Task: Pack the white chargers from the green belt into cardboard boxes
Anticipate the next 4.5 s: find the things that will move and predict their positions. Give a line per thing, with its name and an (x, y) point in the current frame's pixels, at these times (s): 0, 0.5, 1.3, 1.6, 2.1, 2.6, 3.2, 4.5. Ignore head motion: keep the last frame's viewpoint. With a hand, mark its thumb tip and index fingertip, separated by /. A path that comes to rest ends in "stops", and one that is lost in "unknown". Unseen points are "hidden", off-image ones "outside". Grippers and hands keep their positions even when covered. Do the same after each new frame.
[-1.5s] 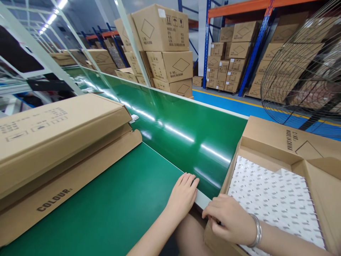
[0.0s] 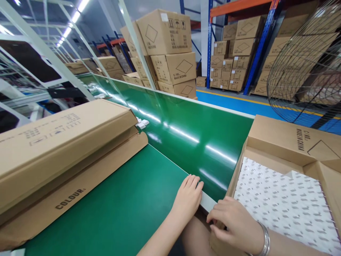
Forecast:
layer of packed white chargers: (282, 205) (282, 205) (282, 205) (282, 205) (284, 212) (283, 213) (283, 217) (284, 224)
right hand: (214, 225)/(210, 228) (219, 222)/(209, 227) (223, 231)/(217, 225) (245, 241)/(233, 218) (250, 233)/(234, 213) (248, 219)/(239, 201) (246, 219)/(240, 201) (274, 155)/(263, 155)

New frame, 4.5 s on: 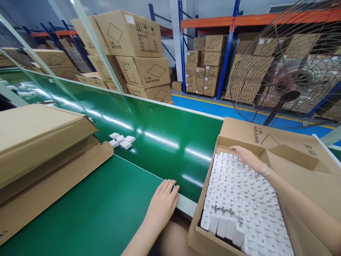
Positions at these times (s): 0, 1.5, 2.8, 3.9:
layer of packed white chargers: (244, 201) (244, 200) (242, 200) (240, 183)
pair of white chargers: (128, 142) (128, 142) (128, 142) (151, 143)
left hand: (175, 192)/(179, 187) (224, 239)/(222, 212) (191, 198)/(197, 201) (155, 160)/(155, 154)
right hand: (235, 148)/(229, 149) (222, 152)/(217, 153) (225, 151)/(217, 157) (237, 159)/(231, 152)

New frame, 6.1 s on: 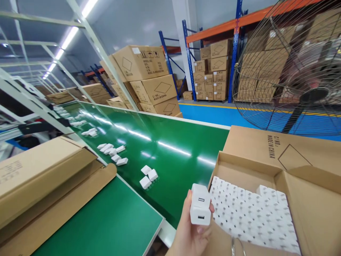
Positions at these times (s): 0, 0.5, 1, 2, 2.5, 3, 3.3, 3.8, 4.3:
pair of white chargers: (200, 205) (255, 176) hidden hidden hidden hidden hidden hidden hidden
bunch of three white chargers: (149, 176) (149, 176) (149, 176) (161, 188) (157, 195) (166, 196) (181, 177) (187, 183) (193, 182)
left hand: (195, 190)/(208, 199) (255, 188)/(250, 178) (258, 178)/(259, 182) (159, 179)/(164, 178) (158, 183)/(163, 184) (162, 196)/(168, 192) (185, 180)/(182, 175) (192, 188)/(187, 173) (191, 172)/(192, 174)

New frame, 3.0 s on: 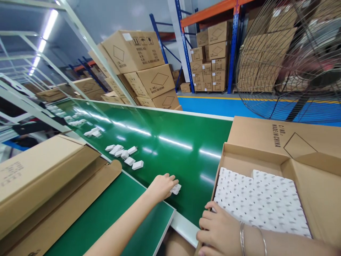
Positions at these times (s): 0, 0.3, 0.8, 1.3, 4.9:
bunch of three white chargers: (175, 188) (189, 170) (195, 174) (201, 174) hidden
left hand: (171, 188)/(176, 184) (192, 172)/(189, 167) (200, 179)/(193, 165) (198, 164)/(199, 166) unknown

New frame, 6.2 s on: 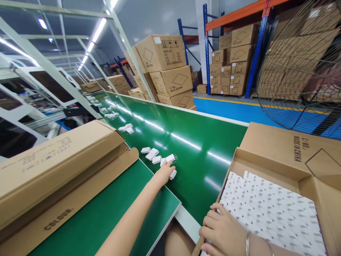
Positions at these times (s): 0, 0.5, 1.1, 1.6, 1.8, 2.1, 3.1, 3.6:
pair of white chargers: (172, 173) (227, 215) (246, 166) (237, 177) hidden hidden hidden hidden
pair of white chargers: (167, 160) (167, 160) (167, 160) (167, 160) (167, 160) (167, 160) (185, 174) (190, 171)
left hand: (165, 174)/(173, 172) (232, 217)/(236, 206) (242, 163)/(249, 159) (241, 172)/(241, 175) (258, 175)/(251, 178) (262, 174)/(251, 180) (175, 178)/(181, 177) (197, 174)/(195, 167)
right hand: (203, 249)/(204, 241) (202, 250)/(199, 236) (199, 252)/(206, 240) (195, 252)/(204, 237) (195, 252)/(202, 236) (198, 251)/(199, 236) (200, 248)/(206, 237) (197, 247)/(206, 236)

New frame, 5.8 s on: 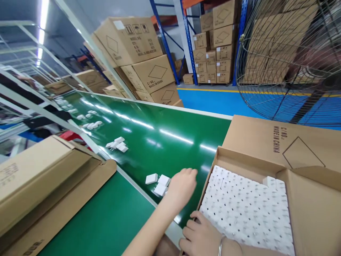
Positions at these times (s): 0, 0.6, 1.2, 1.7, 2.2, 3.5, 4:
bunch of four white chargers: (160, 183) (161, 190) (163, 194) (144, 202) (141, 184) (163, 192) (172, 248)
left hand: (203, 177)/(208, 177) (157, 198)/(168, 191) (166, 202)/(174, 193) (142, 216)/(147, 205) (138, 188)/(140, 183) (153, 193)/(162, 191) (153, 194)/(161, 191)
right hand: outside/(184, 245) outside/(185, 251) (176, 185)/(177, 180) (164, 185)/(167, 179) unknown

